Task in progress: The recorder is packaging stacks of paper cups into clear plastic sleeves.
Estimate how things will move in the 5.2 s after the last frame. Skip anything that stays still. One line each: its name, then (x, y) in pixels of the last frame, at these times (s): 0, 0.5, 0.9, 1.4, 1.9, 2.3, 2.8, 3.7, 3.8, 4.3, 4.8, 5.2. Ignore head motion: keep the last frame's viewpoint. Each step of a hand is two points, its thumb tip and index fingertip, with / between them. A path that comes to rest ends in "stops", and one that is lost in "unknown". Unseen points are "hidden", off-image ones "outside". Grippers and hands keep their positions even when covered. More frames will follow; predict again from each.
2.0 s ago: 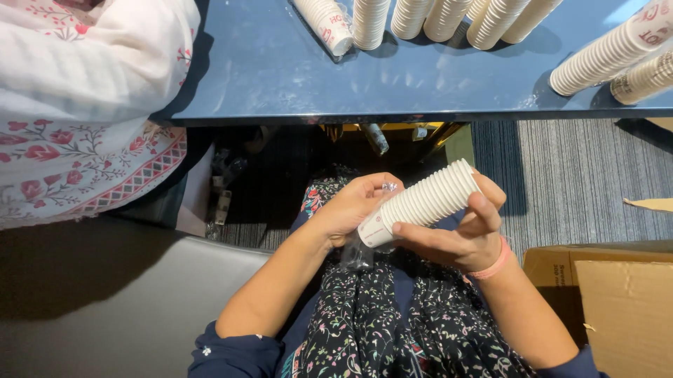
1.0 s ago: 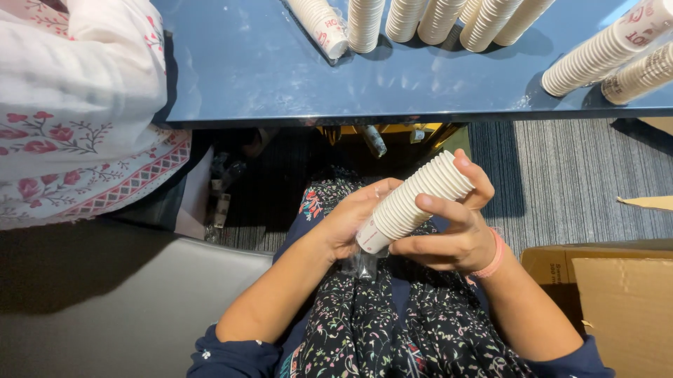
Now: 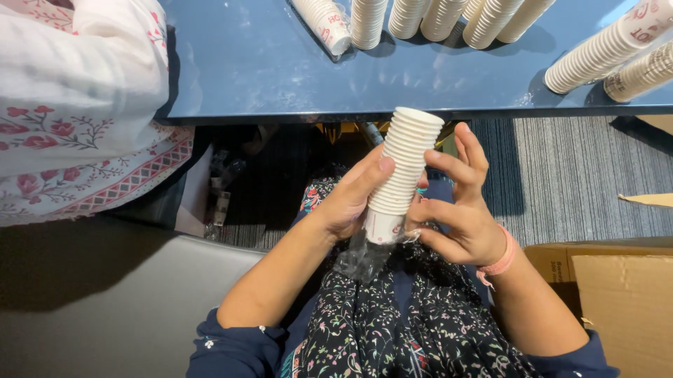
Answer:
stack of white paper cups: (402, 174) (373, 139) (359, 148) (378, 178) (390, 191) (393, 214) (388, 207) (404, 181) (407, 179) (390, 170) (413, 181) (438, 170)
clear plastic sleeve: (365, 255) (418, 237) (417, 236) (421, 245) (422, 243) (411, 250) (434, 216) (411, 159) (417, 157) (404, 141) (442, 169) (464, 146)
left hand: (386, 158)/(418, 147) (347, 131)/(392, 128) (327, 146)/(368, 136) (371, 193)/(384, 145) (374, 193)/(352, 127) (396, 206)/(401, 172) (361, 192)/(362, 182) (372, 192)/(397, 184) (370, 187)/(401, 181) (360, 182)/(395, 179) (370, 189)/(390, 173) (372, 197)/(402, 188)
right hand: (408, 234)/(410, 224) (406, 126)/(412, 125) (411, 227)/(417, 147) (398, 234)/(403, 164) (394, 232)/(400, 172) (397, 214)/(405, 172) (475, 192)/(441, 166) (378, 205)/(407, 164) (405, 212)/(433, 155) (410, 189)/(415, 183) (419, 203)/(457, 138) (395, 197)/(413, 163)

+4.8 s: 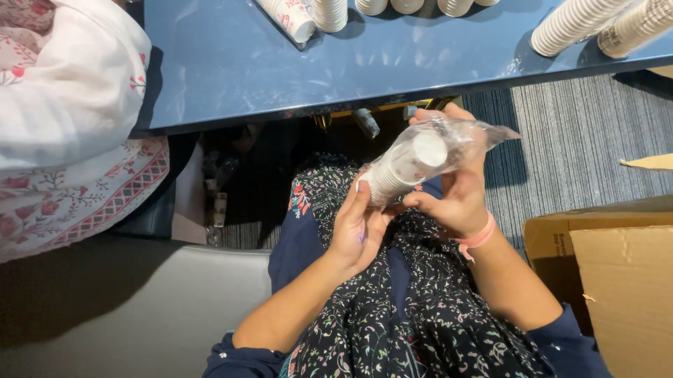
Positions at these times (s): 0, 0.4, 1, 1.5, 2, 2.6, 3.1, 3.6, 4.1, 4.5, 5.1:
stack of white paper cups: (402, 168) (429, 153) (430, 144) (401, 131) (386, 130) (382, 136) (406, 159) (409, 142) (406, 149) (417, 164) (406, 206)
clear plastic sleeve: (431, 152) (453, 123) (458, 112) (408, 126) (390, 119) (387, 125) (410, 158) (409, 142) (404, 150) (412, 166) (403, 206)
left hand: (359, 180)/(379, 160) (362, 188)/(393, 175) (353, 187)/(408, 181) (349, 185)/(390, 164) (339, 213)/(374, 162) (326, 232)/(351, 153) (367, 200)/(372, 172) (367, 205)/(379, 205) (330, 193)/(384, 179) (349, 179)/(370, 165) (387, 202)/(378, 162)
right hand: (408, 195)/(443, 118) (385, 187)/(401, 148) (390, 188)/(387, 164) (387, 180)/(389, 177) (391, 187)/(401, 162) (387, 198)/(389, 185) (374, 216)/(375, 212) (357, 230)/(354, 222) (353, 226)/(344, 212) (386, 225)/(379, 217) (398, 206)/(409, 172)

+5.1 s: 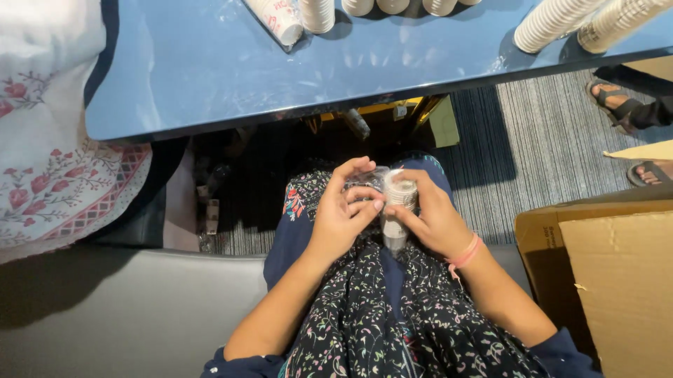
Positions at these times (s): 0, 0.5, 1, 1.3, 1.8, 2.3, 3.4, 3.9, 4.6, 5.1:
stack of white paper cups: (397, 207) (389, 218) (401, 201) (412, 190) (612, 105) (593, 18) (578, 28) stops
clear plastic sleeve: (394, 207) (389, 218) (401, 201) (414, 190) (615, 106) (593, 18) (578, 28) stops
clear plastic sleeve: hidden hidden hidden hidden hidden hidden hidden hidden (536, 151) (429, 157)
left hand: (378, 203)/(370, 164) (390, 211)/(394, 173) (406, 230)/(397, 176) (431, 204)/(425, 145) (415, 184)/(388, 121) (389, 184)/(391, 163) (413, 187)/(417, 164) (411, 188)/(413, 169) (456, 187)/(426, 111) (322, 172)/(319, 166)
right hand: (390, 208)/(399, 173) (385, 231)/(386, 204) (417, 191)/(411, 186) (447, 160)/(417, 157) (531, 111)/(602, 102) (543, 38)/(603, 37) unknown

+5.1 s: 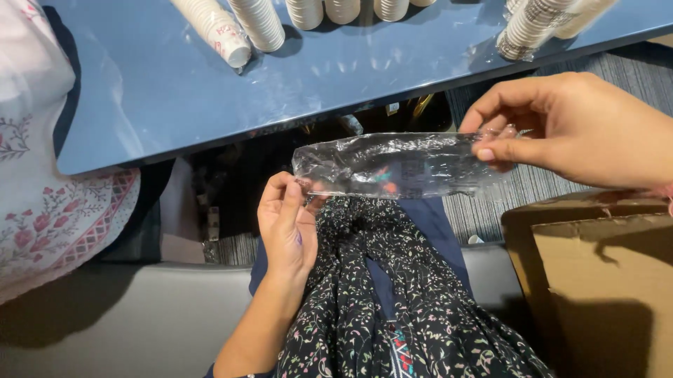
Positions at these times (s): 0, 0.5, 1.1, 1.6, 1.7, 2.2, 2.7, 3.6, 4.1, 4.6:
clear plastic sleeve: (400, 165) (411, 148) (461, 218) (453, 229) (443, 233) (435, 218) (417, 202) (371, 199) (278, 205) (270, 211)
stack of white paper cups: (258, 23) (258, 23) (258, 23) (258, 23) (258, 23) (258, 23) (258, 23) (258, 23) (276, 31) (276, 27)
left hand: (294, 184)/(292, 178) (334, 198)/(293, 162) (458, 238)/(423, 155) (466, 275)/(405, 176) (465, 282)/(404, 186) (426, 243)/(414, 231) (447, 245)/(373, 145) (365, 218)/(324, 153) (292, 219)/(230, 183) (286, 226)/(220, 189)
right hand: (477, 153)/(468, 137) (494, 126)/(486, 112) (453, 196)/(462, 183) (461, 202)/(463, 188) (461, 208)/(465, 196) (474, 204)/(426, 200) (461, 210)/(420, 190) (418, 135)/(384, 116) (269, 16)/(285, 5) (265, 25)/(283, 2)

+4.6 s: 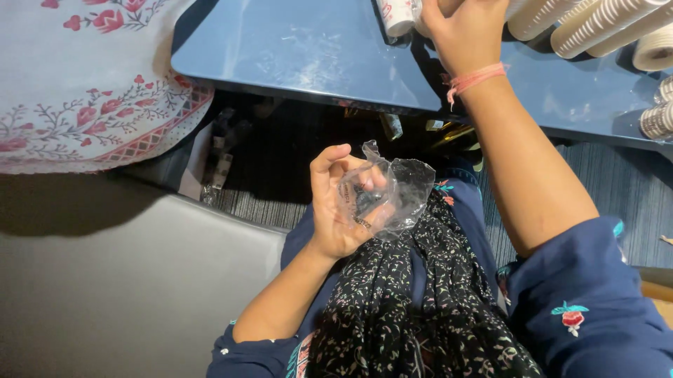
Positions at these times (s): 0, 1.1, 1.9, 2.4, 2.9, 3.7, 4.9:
clear plastic sleeve: (387, 191) (386, 164) (417, 202) (380, 155) (422, 109) (416, 131) (427, 150)
stack of white paper cups: (431, 13) (501, 144) (454, 211) (437, 200) (462, 186) (435, 183) (426, 186)
left hand: (392, 212)/(348, 150) (391, 215)/(365, 141) (415, 211)/(446, 165) (434, 202)/(463, 183) (438, 208)/(411, 168) (464, 203)/(429, 140) (443, 210)/(441, 175)
right hand: (423, 6)/outside (503, 145)/(491, 131) (447, 233)/(463, 194) (434, 223)/(455, 173) (456, 217)/(475, 183) (430, 230)/(475, 213) (401, 236)/(429, 237)

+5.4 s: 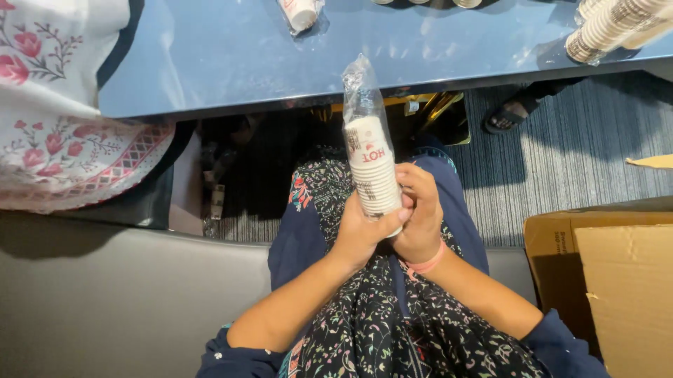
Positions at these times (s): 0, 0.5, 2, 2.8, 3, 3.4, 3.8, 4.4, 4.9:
clear plastic sleeve: (368, 136) (367, 130) (366, 115) (382, 101) (374, 100) (400, 100) (425, 103) (417, 106) (408, 110)
stack of white paper cups: (374, 175) (368, 163) (369, 147) (375, 136) (370, 133) (391, 134) (417, 138) stops
left hand: (402, 211)/(398, 183) (383, 199)/(377, 166) (369, 193)/(353, 138) (385, 195)/(347, 136) (374, 190)/(342, 136) (373, 192)/(351, 143) (396, 189)/(386, 185) (404, 195)/(398, 188) (409, 210)/(419, 200)
right hand: (377, 199)/(402, 175) (377, 202)/(395, 192) (386, 191)/(394, 180) (377, 203)/(383, 190) (375, 202)/(378, 189) (376, 200)/(385, 193) (399, 203)/(422, 204) (414, 177)/(431, 191) (418, 167)/(446, 185)

